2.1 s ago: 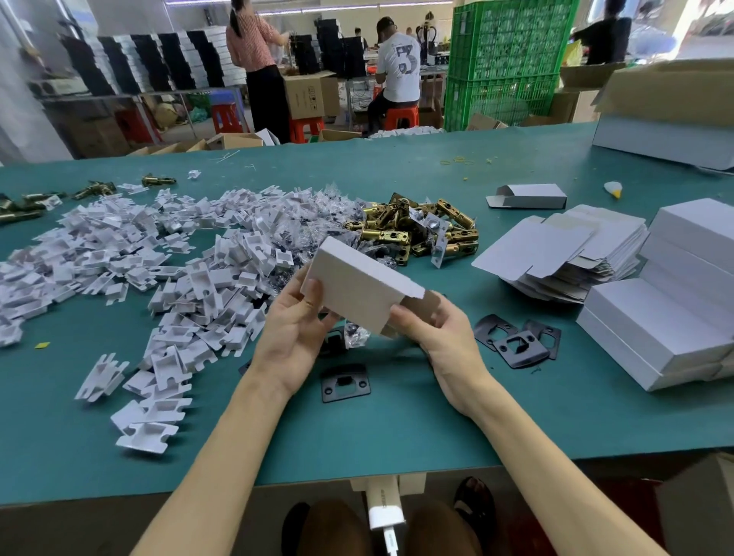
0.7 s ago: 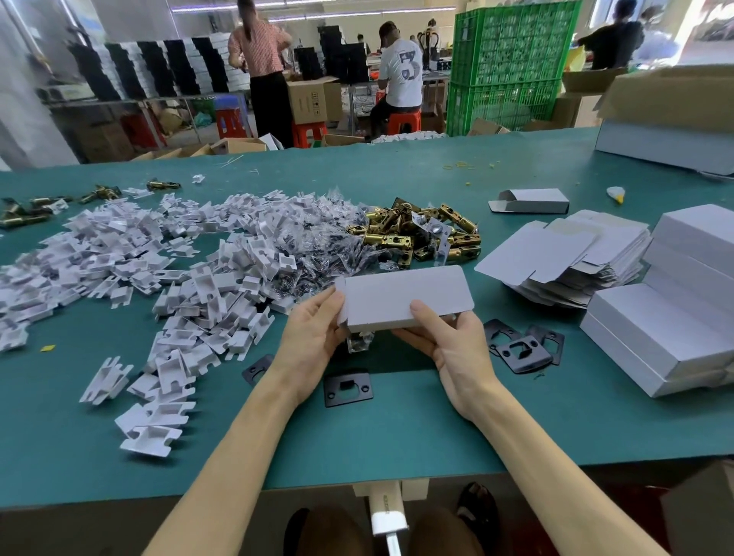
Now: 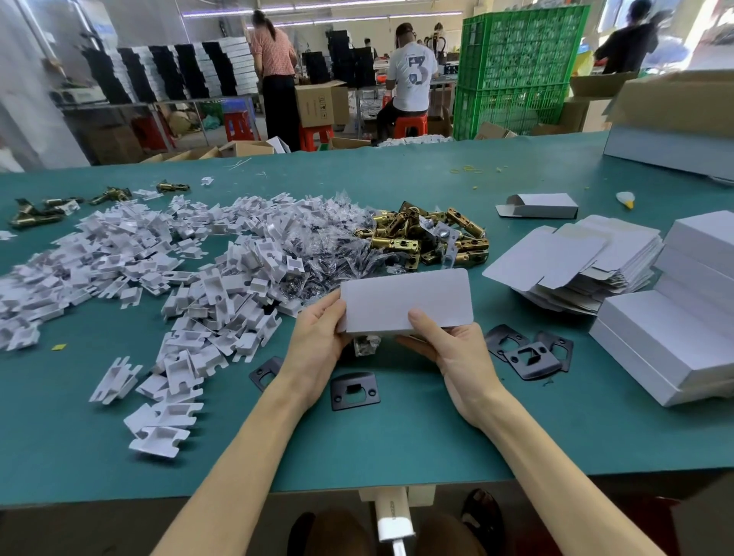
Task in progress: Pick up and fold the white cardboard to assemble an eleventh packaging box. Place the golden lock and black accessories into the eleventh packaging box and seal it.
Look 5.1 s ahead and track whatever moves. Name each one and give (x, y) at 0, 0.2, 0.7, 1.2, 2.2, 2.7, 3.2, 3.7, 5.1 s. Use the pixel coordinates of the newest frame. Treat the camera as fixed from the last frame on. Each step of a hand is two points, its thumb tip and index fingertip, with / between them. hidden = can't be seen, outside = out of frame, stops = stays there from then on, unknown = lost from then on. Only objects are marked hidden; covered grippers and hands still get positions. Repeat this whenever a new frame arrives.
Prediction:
white cardboard box: (405, 303) (406, 301) (405, 301) (380, 297) (393, 296) (338, 268) (336, 271) (334, 273) (383, 307)
left hand: (345, 300)/(364, 288) (353, 300)/(370, 286) (367, 309)/(366, 285) (323, 291)/(332, 281) (355, 289)/(385, 297) (324, 278)/(338, 276) (326, 283)/(338, 280) (337, 292)/(336, 284) (384, 321)/(381, 297)
right hand: (413, 313)/(406, 300) (412, 311)/(405, 298) (408, 315)/(399, 303) (393, 331)/(388, 307) (399, 316)/(406, 302) (404, 316)/(403, 311) (402, 337)/(400, 308) (387, 250)/(408, 222) (379, 203)/(398, 216)

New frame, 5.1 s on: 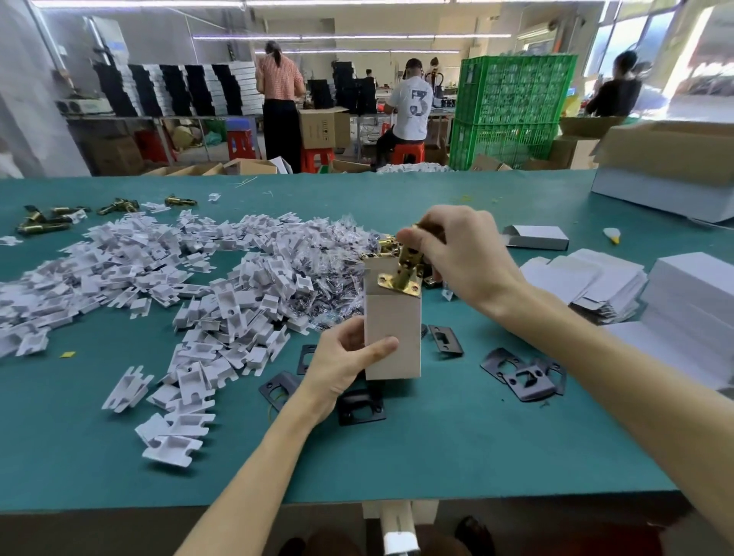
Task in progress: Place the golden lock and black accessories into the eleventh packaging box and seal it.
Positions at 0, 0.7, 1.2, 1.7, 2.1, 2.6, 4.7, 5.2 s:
white cardboard box: (393, 327) (401, 339) (395, 335) (318, 295) (342, 300) (385, 330) (395, 348) (392, 333)
golden lock latch: (406, 271) (400, 296) hidden hidden hidden hidden hidden hidden
small clear bag of screws: hidden hidden hidden (389, 341) (388, 346) (430, 274) hidden (429, 352)
white plastic insert: hidden hidden hidden hidden hidden hidden (334, 289) (389, 276)
left hand: (395, 340)/(391, 317) (400, 352)/(397, 324) (398, 347)/(394, 325) (323, 298)/(322, 288) (346, 305)/(346, 297) (391, 335)/(382, 313) (388, 335)/(385, 314) (395, 337)/(389, 312)
right hand: (398, 231)/(413, 243) (379, 280)/(386, 282) (384, 284)/(384, 294) (382, 346)/(386, 324) (392, 352)/(394, 348) (445, 273)/(433, 259) (333, 291)/(325, 279) (387, 280)/(375, 243)

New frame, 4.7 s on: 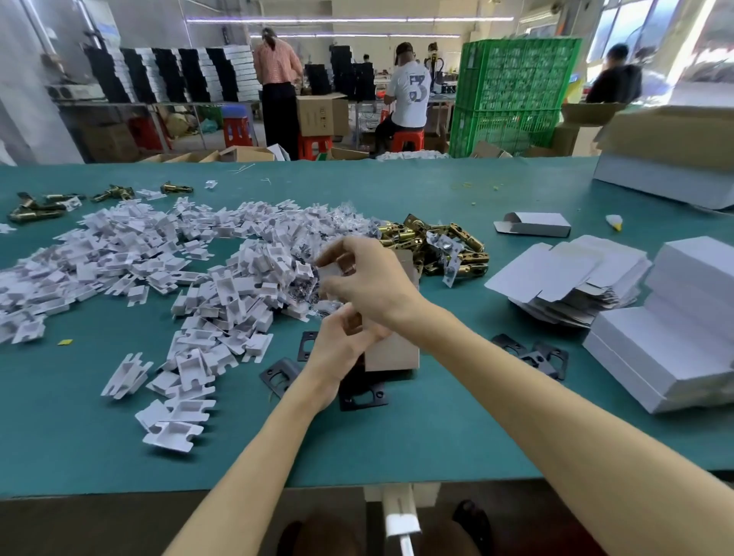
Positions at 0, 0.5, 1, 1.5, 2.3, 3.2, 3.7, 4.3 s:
white cardboard box: (393, 336) (390, 321) (391, 323) (390, 323) (388, 316) (391, 321) (394, 327) (394, 328)
white plastic insert: (331, 276) (387, 262) (397, 267) (396, 276) hidden hidden hidden hidden
black metal plate: hidden hidden hidden hidden (441, 333) (404, 259) (385, 273) (388, 280)
right hand: (330, 278)/(322, 266) (385, 267)/(373, 229) (391, 271)/(389, 254) (399, 269)/(391, 258) (426, 339)/(440, 320) (405, 242)/(398, 260) (399, 275)/(372, 255) (397, 271)/(368, 270)

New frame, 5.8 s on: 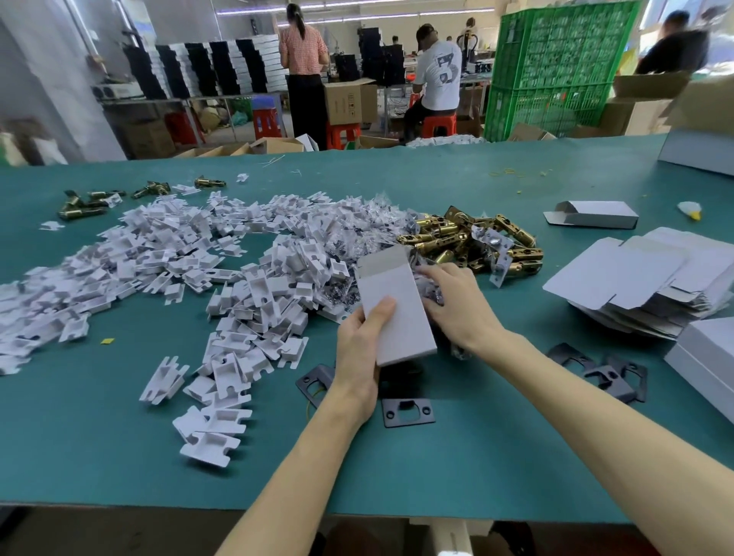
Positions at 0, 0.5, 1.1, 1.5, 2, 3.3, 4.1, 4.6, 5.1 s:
white cardboard box: (396, 310) (398, 308) (408, 314) (408, 317) (420, 325) (423, 337) (433, 358) (428, 358) (424, 323)
small clear bag of screws: (429, 287) (436, 280) (446, 272) (444, 240) (411, 272) hidden hidden hidden hidden
left hand: (394, 303)/(398, 303) (398, 304)/(396, 296) (411, 309)/(403, 300) (413, 312)/(403, 301) (427, 318)/(416, 305) (423, 315)/(412, 291) (409, 308)/(422, 319) (410, 310)/(415, 291) (376, 288)/(386, 308)
right hand: (421, 296)/(417, 267) (411, 290)/(415, 282) (460, 258)/(451, 254) (462, 227)/(456, 227) (425, 268)/(412, 262) (443, 300)/(432, 288) (450, 314)/(436, 311) (445, 315)/(452, 305) (450, 317)/(448, 304)

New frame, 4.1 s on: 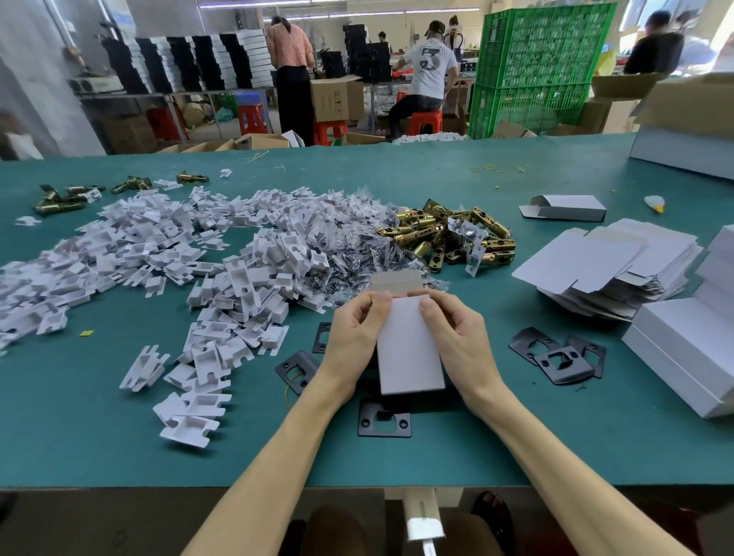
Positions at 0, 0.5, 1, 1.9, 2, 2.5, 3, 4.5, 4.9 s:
white cardboard box: (408, 342) (402, 342) (398, 308) (417, 308) (417, 308) (412, 306) (409, 308) (425, 320) (648, 286)
left hand: (386, 295)/(399, 305) (387, 296)/(392, 278) (353, 275)/(364, 295) (374, 296)/(388, 289) (372, 294)/(389, 291) (367, 285)/(391, 291) (366, 284)/(379, 270) (372, 288)/(399, 295) (379, 299)/(401, 307)
right hand: (425, 299)/(411, 297) (419, 299)/(427, 291) (425, 302)/(423, 290) (460, 285)/(450, 277) (461, 284)/(452, 275) (459, 284)/(450, 271) (431, 299)/(438, 282) (420, 343)/(440, 277) (654, 308)/(689, 267)

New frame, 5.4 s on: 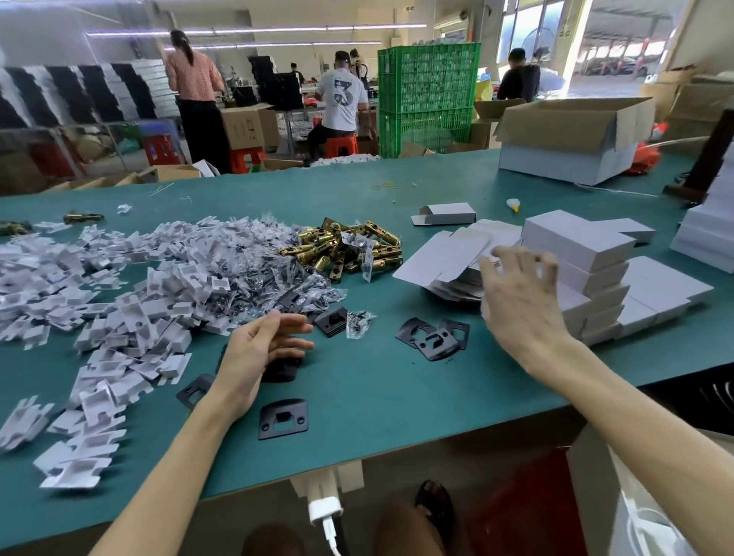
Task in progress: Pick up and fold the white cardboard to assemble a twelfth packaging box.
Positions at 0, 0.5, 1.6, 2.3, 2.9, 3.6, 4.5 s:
white cardboard box blank: (439, 258) (429, 251) (314, 316) (305, 321) (304, 318) (297, 310) (319, 320)
left hand: (275, 311)/(302, 321) (272, 309)/(300, 319) (332, 353)/(299, 289) (316, 353)/(290, 282) (292, 350)/(293, 282) (299, 323)/(278, 294) (280, 315)/(275, 290)
right hand: (505, 298)/(493, 264) (434, 267)/(416, 247) (337, 313)/(329, 316) (343, 315)/(343, 308) (326, 324)/(334, 314) (303, 331)/(301, 313) (343, 297)/(324, 311)

